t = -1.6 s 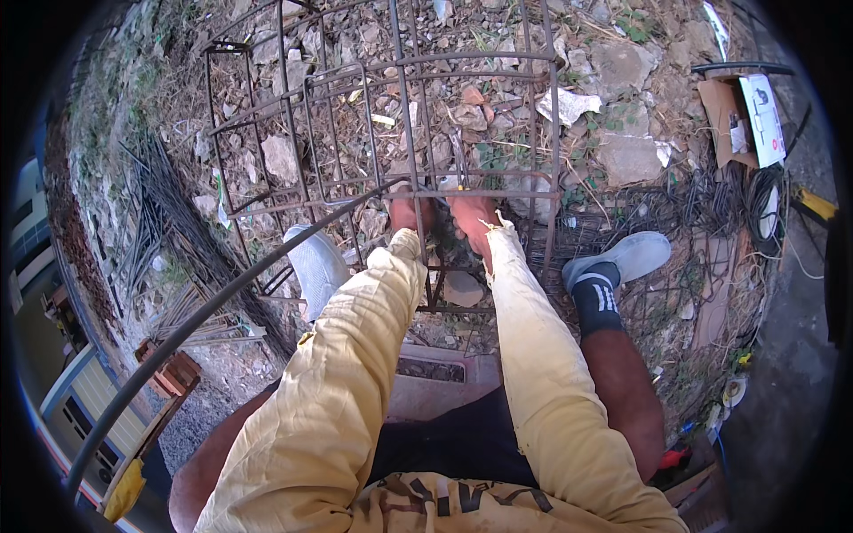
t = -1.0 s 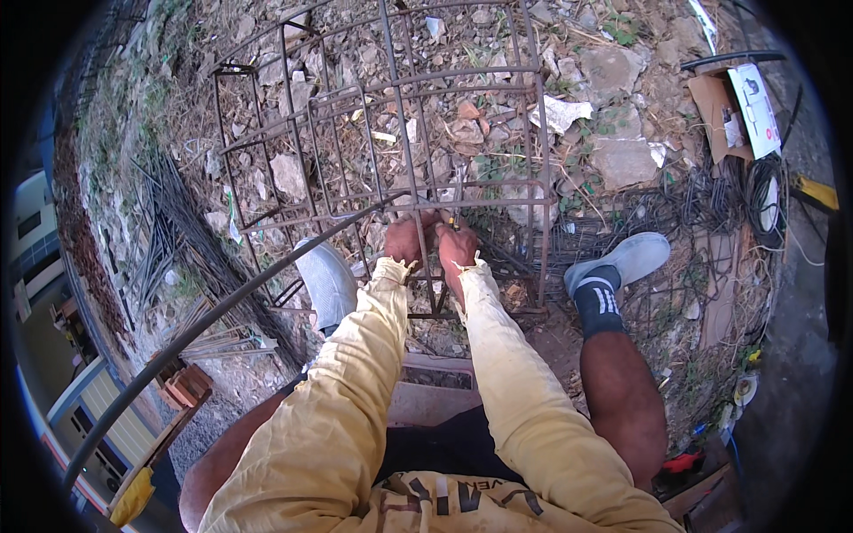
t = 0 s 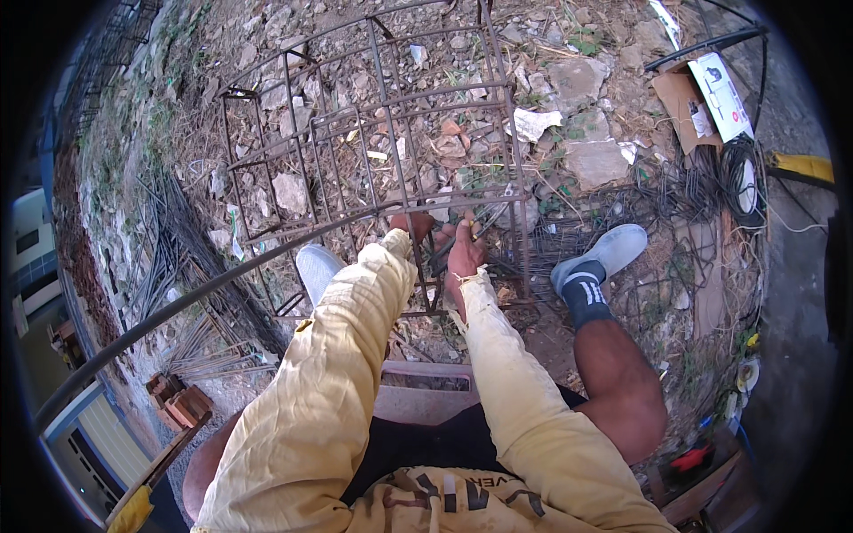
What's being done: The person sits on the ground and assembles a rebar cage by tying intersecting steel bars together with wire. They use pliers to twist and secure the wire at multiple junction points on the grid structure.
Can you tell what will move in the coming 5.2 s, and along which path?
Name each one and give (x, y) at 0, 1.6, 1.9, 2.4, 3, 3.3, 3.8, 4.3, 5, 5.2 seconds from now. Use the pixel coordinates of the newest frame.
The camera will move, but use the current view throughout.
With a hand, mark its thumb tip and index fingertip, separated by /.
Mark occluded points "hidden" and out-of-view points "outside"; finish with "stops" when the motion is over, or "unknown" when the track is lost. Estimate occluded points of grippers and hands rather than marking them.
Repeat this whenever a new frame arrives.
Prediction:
metal tying pliers: (488, 224) (453, 244) (471, 238) (450, 252) (464, 256) (471, 258) (475, 268) (482, 263) (506, 277) (506, 281)
left hand: (429, 223)/(424, 224) (445, 264)/(444, 248) (442, 263)/(444, 259) (314, 265)/(307, 257) (349, 337)/(357, 329) (370, 357)/(376, 350) (400, 315)/(405, 294) (445, 298)/(440, 295) (447, 332)/(470, 302) (432, 322)/(461, 292)
right hand: (465, 219)/(462, 216) (447, 263)/(454, 262) (465, 261)/(483, 257) (441, 236)/(449, 261) (462, 269)/(478, 261) (468, 244)/(468, 257) (464, 256)/(477, 262) (474, 233)/(479, 259) (479, 248)/(502, 228) (476, 242)/(504, 237)

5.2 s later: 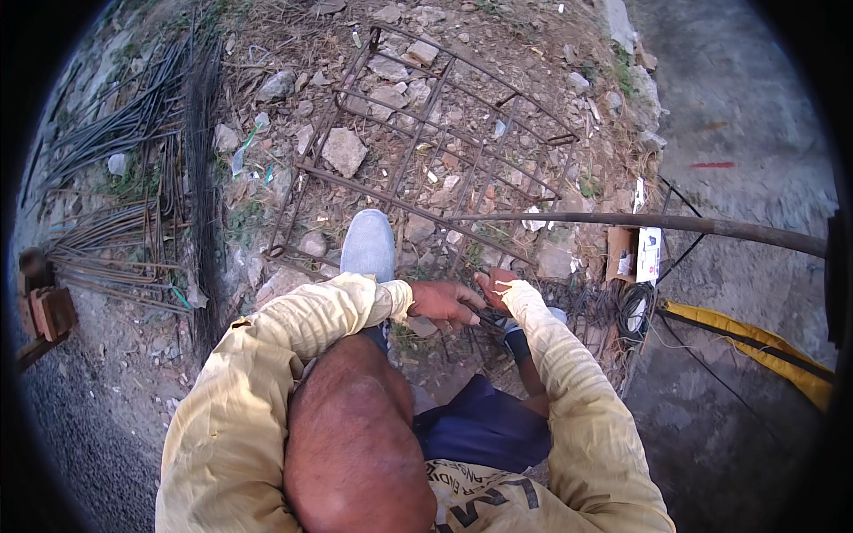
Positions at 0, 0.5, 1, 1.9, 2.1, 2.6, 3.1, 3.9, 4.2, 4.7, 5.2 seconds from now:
metal tying pliers: (485, 312) (473, 299) (471, 294) (477, 278) (477, 276) hidden hidden hidden hidden hidden hidden
left hand: (479, 316)/(483, 305) (457, 287)/(450, 293) (455, 288)/(450, 289) (452, 287)/(448, 290) (452, 287)/(449, 291) (448, 278)/(447, 283) (453, 269)/(455, 275) (452, 265)/(454, 272) (453, 271)/(454, 281) stops
right hand: (478, 276)/(491, 281) (466, 281)/(480, 288) (471, 270)/(490, 278) (475, 276)/(489, 270) (472, 270)/(492, 258) (479, 276)/(486, 271) (465, 282)/(466, 280) (472, 274)/(475, 270) (483, 282)/(483, 281) (479, 275)/(476, 280) (461, 281)/(472, 285)

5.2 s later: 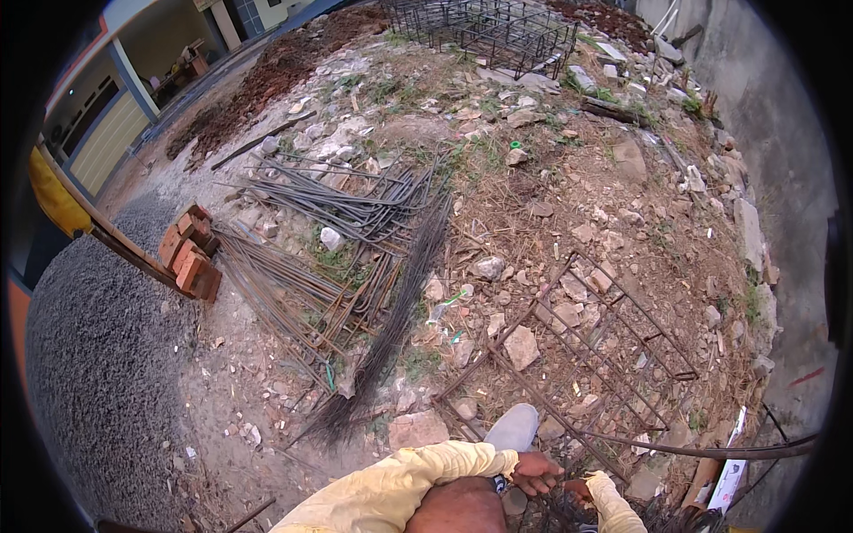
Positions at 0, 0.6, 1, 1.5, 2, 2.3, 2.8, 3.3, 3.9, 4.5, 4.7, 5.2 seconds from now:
metal tying pliers: hidden (566, 488) (561, 494) (548, 480) (549, 484) (563, 479) (552, 485) (530, 484) (538, 492) (552, 504) (560, 500) (590, 479)
left hand: (561, 471)/(559, 477) (556, 471)/(555, 476) (553, 469)/(550, 472) (546, 456)/(542, 459) (550, 451)/(542, 461) (531, 464)/(533, 459) (557, 452)/(549, 469) (541, 468)/(534, 462) (536, 460)/(526, 461) (547, 461)/(542, 464) stops
right hand: (563, 479)/(570, 485) (568, 476)/(576, 487) (569, 474)/(561, 485) (559, 466)/(555, 477) (563, 474)/(548, 471) (568, 471)/(557, 476) (560, 481)/(547, 482) (541, 472)/(537, 475) (549, 488)/(546, 486) (545, 513)/(545, 504) (566, 512)/(557, 509) (592, 481)/(590, 479)

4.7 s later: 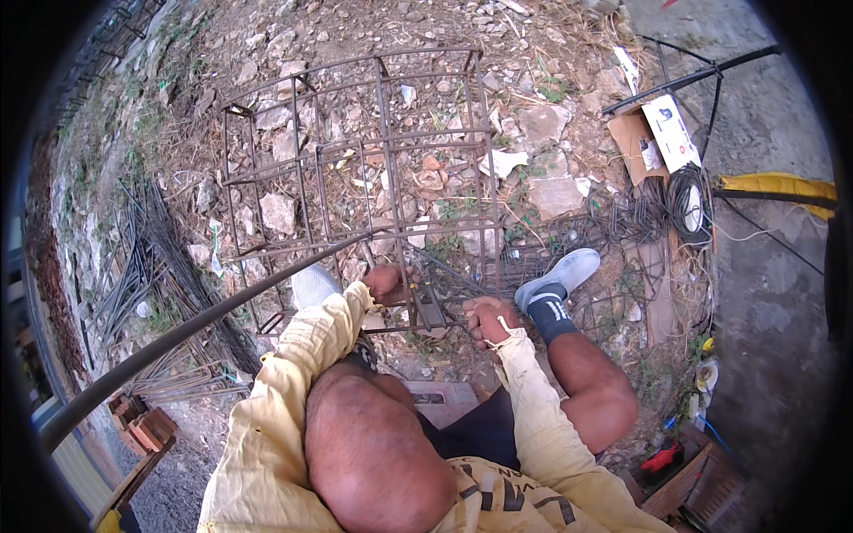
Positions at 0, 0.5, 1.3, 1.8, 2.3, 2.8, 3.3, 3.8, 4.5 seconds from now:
metal tying pliers: (456, 301) (458, 261) (443, 277) (437, 286) (444, 288) (451, 286) (451, 281) (449, 277) (458, 275)
thin piece of tie wire: hidden (423, 257) (398, 267) (403, 270) (414, 270) (426, 263) (398, 271) (403, 276) (394, 277)
left hand: (410, 267)/(414, 271) (409, 263)/(419, 268) (400, 250)/(396, 253) (394, 279)/(394, 272) (409, 278)/(410, 271) (424, 258)/(422, 265) (390, 261)/(389, 256) (399, 271)/(397, 272) (375, 270)/(374, 271)
right hand: (473, 309)/(465, 309) (460, 263)/(461, 258) (456, 280)/(453, 288) (449, 273)/(441, 276) (433, 290)/(438, 300) (443, 294)/(449, 294) (442, 290)/(446, 299) stops

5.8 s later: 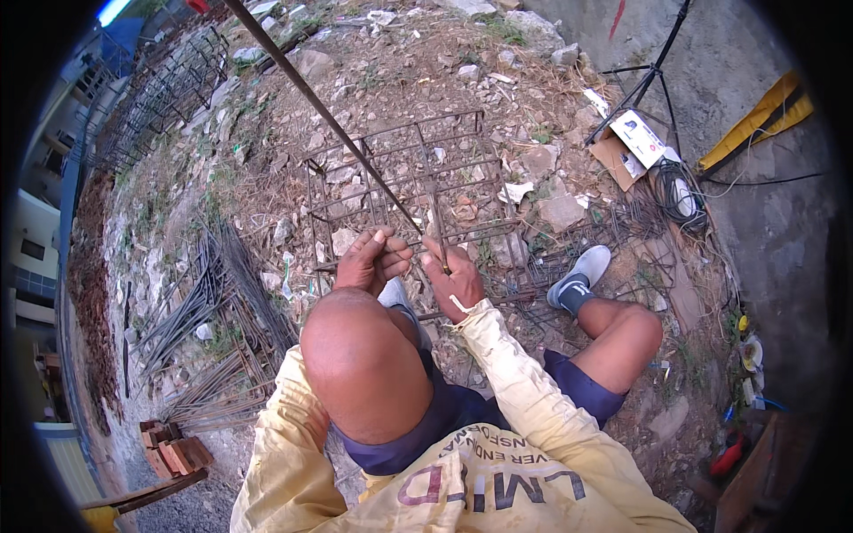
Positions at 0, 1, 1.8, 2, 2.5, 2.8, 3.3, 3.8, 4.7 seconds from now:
metal tying pliers: (441, 243) (475, 274) (498, 270) (490, 269) (484, 269) (492, 272) (478, 279) (469, 273) (475, 280)
thin piece of tie wire: (407, 247) (421, 254) (429, 280) (419, 280) (435, 288) (457, 279) (459, 270) (452, 271) (438, 281)
left hand: (378, 234)/(387, 231) (410, 246)/(412, 249) (429, 277)/(420, 283) (420, 280)/(410, 279) (435, 267)/(439, 271) (456, 263)/(457, 262) (455, 262)/(461, 266) (457, 265)/(458, 271) (429, 263)/(436, 272)
right hand: (434, 259)/(435, 241) (461, 291)/(459, 283) (492, 282)/(494, 283) (482, 277)/(485, 283) (471, 281)/(471, 281) (478, 280)/(478, 281) (469, 252)/(465, 254) (458, 249)/(459, 252) (459, 266)/(457, 264)

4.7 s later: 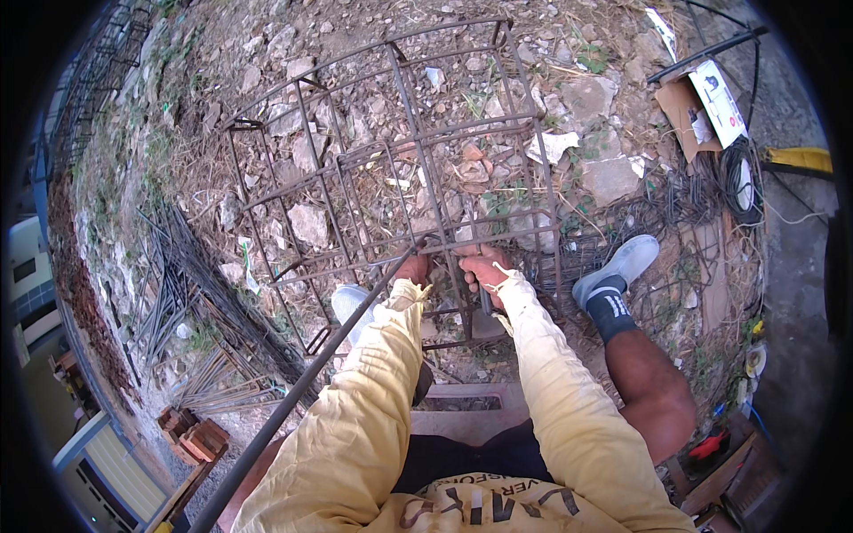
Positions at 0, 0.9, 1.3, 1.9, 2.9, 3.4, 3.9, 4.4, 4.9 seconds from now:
metal tying pliers: (482, 282) (477, 241) (469, 231) (459, 226) (445, 235) (447, 238) (443, 241) stops
thin piece of tie wire: (433, 261) (428, 229) (422, 230) (420, 227) (427, 235) (437, 255) (434, 257) (435, 246) (431, 243)
left hand: (420, 238)/(430, 247) (433, 229)/(429, 226) (421, 220)/(418, 229) (411, 212)/(417, 218) (400, 228)/(420, 229) (436, 247)/(437, 253) (423, 252)/(428, 255) (433, 243)/(427, 241) (406, 217)/(422, 221)
right hand: (462, 263)/(458, 254) (472, 256)/(474, 244) (471, 253)/(469, 242) (453, 242)/(459, 241) (435, 233)/(442, 234) stops

